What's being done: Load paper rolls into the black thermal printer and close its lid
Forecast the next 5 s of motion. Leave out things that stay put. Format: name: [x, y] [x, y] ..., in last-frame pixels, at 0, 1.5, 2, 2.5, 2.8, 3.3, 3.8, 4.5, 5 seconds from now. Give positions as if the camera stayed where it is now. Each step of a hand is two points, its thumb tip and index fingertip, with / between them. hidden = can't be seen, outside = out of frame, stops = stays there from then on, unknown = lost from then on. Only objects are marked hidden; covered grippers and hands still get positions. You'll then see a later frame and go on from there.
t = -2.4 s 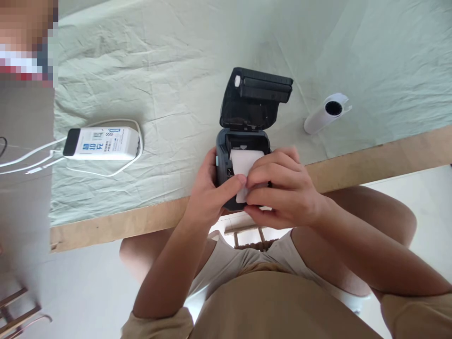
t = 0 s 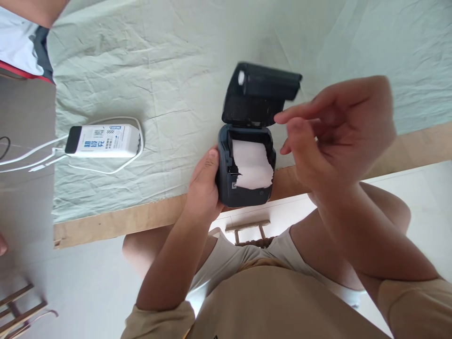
thin white paper roll with wide black core: [324, 109] [324, 109] [316, 113] [317, 121] [314, 119] [321, 111] [266, 143] [248, 147] [246, 159]
left hand: [220, 143]/[225, 156] [215, 137]/[231, 148] [222, 141]/[232, 150] [226, 142]/[232, 150] [214, 137]/[231, 150] [217, 138]/[232, 149] [236, 147]/[235, 148] [238, 150]/[234, 149] [251, 166]/[235, 152]
right hand: [275, 124]/[278, 129] [297, 127]/[304, 102] [311, 128]/[309, 100] [297, 133]/[308, 105] [297, 134]/[309, 110] [308, 128]/[310, 97] [272, 143]/[269, 140] [266, 146]/[255, 156] [252, 182]/[262, 185]

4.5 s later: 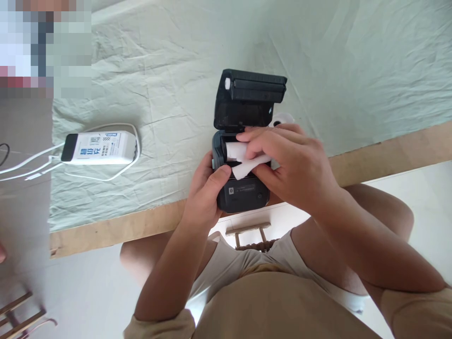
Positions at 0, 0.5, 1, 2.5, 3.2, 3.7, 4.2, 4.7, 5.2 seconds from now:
thick white paper roll with small core: [281, 121] [281, 121] [281, 121] [281, 121] [281, 121] [281, 121] [278, 126] [255, 157] [241, 170]
thin white paper roll with wide black core: [244, 153] [243, 165] [248, 189] [245, 162] [373, 84] [322, 103] [325, 106] stops
left hand: [233, 157]/[231, 154] [247, 172]/[232, 157] [249, 181]/[230, 157] [215, 146]/[225, 156] [216, 149]/[225, 156] [213, 141]/[229, 159] [215, 140]/[229, 158] [228, 155]/[233, 153] [239, 163]/[235, 155]
right hand: [262, 152]/[251, 162] [248, 189]/[259, 192] [275, 147]/[294, 160] [264, 139]/[276, 151] [354, 75]/[353, 79] [312, 117]/[325, 79] [267, 137]/[267, 115] [256, 156]/[251, 156] [245, 187]/[253, 189]

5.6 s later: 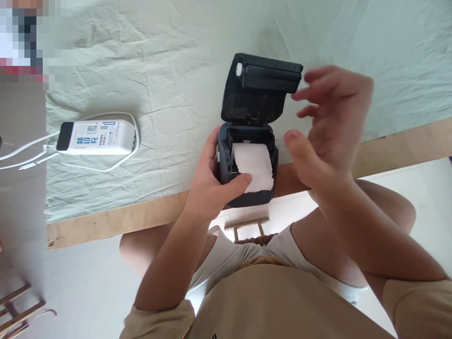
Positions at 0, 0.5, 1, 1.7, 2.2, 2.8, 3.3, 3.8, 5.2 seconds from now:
thick white paper roll with small core: [251, 159] [254, 182] [254, 182] [254, 182] [312, 98] [283, 117] stops
thin white paper roll with wide black core: [334, 93] [334, 93] [334, 93] [334, 93] [334, 93] [334, 93] [331, 95] [262, 138] [255, 181]
left hand: [255, 174]/[228, 129] [238, 151]/[236, 137] [217, 138]/[228, 148] [217, 137]/[230, 142] [220, 139]/[229, 144] [211, 134]/[230, 141] [215, 137]/[232, 140] [234, 145]/[235, 143] [251, 170]/[234, 143]
right hand: [282, 135]/[296, 104] [251, 161]/[243, 125] [258, 159]/[258, 122] [266, 131]/[268, 136] [299, 126]/[297, 97] [271, 133]/[277, 103] [312, 105]/[322, 79] [256, 144]/[260, 134] [296, 124]/[306, 149]

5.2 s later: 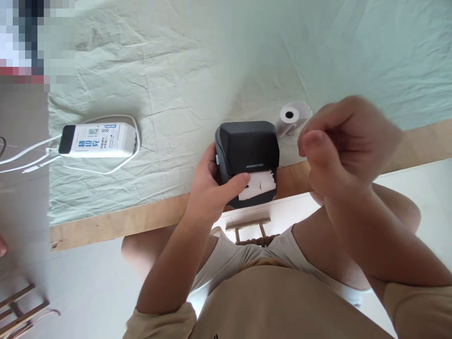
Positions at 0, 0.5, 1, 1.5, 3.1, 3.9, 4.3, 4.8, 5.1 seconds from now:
thick white paper roll with small core: [287, 119] [287, 119] [287, 119] [287, 119] [287, 119] [287, 119] [290, 123] [259, 137] [252, 150]
thin white paper roll with wide black core: [257, 184] [256, 181] [256, 181] [256, 181] [390, 63] [340, 94] stops
left hand: [253, 173]/[236, 145] [240, 155]/[240, 141] [238, 153]/[239, 141] [239, 151]/[240, 141] [219, 137]/[236, 143] [218, 137]/[234, 151] [216, 135]/[235, 150] [236, 148]/[236, 145] [235, 149]/[236, 146]
right hand: [299, 128]/[309, 152] [253, 156]/[296, 165] [254, 158]/[293, 164] [253, 159]/[294, 164] [362, 56]/[356, 46] [306, 115]/[308, 93] [278, 132]/[283, 122] [259, 142]/[249, 143] [252, 148]/[256, 157]

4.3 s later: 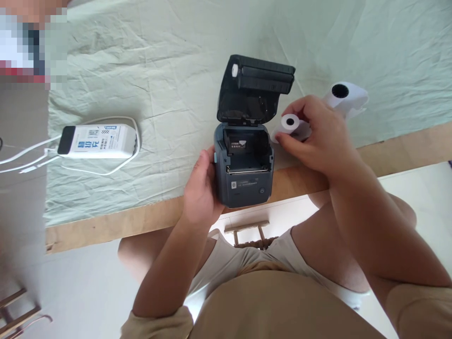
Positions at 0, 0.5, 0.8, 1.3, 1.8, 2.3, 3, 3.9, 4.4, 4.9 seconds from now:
thick white paper roll with small core: [288, 126] [258, 140] [252, 153] [249, 160] [253, 182] [251, 180] [251, 180] [252, 155] [312, 118] [285, 128]
left hand: [216, 138]/[234, 153] [236, 150]/[235, 147] [234, 151]/[235, 148] [250, 173]/[235, 151] [251, 175]/[234, 150] [233, 149]/[236, 147] [208, 141]/[225, 152] [219, 144]/[229, 154] [212, 142]/[223, 151] [218, 138]/[232, 150]
right hand: [277, 136]/[281, 125] [258, 145]/[248, 146] [251, 151]/[255, 160] [282, 174]/[278, 175] [273, 143]/[263, 120] [250, 159]/[244, 125] [263, 153]/[258, 126] [253, 159]/[243, 151] [277, 128]/[293, 125] [292, 128]/[299, 100]

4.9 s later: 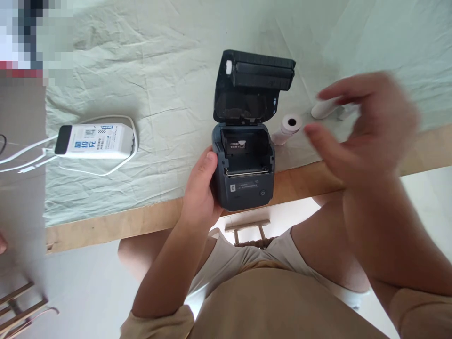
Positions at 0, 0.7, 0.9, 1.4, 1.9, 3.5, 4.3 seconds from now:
thin white paper roll with wide black core: [328, 106] [385, 76] [277, 148] [245, 151] [247, 157] [248, 159] [405, 51]
left hand: [216, 139]/[231, 151] [217, 140]/[234, 150] [239, 150]/[234, 149] [238, 155]/[234, 148] [254, 175]/[233, 151] [219, 143]/[228, 151] [232, 149]/[236, 151]
right hand: [294, 127]/[303, 98] [364, 90]/[388, 33] [270, 156]/[257, 122] [250, 144]/[247, 155] [264, 196]/[269, 192] [275, 140]/[312, 153] [391, 42]/[375, 33]

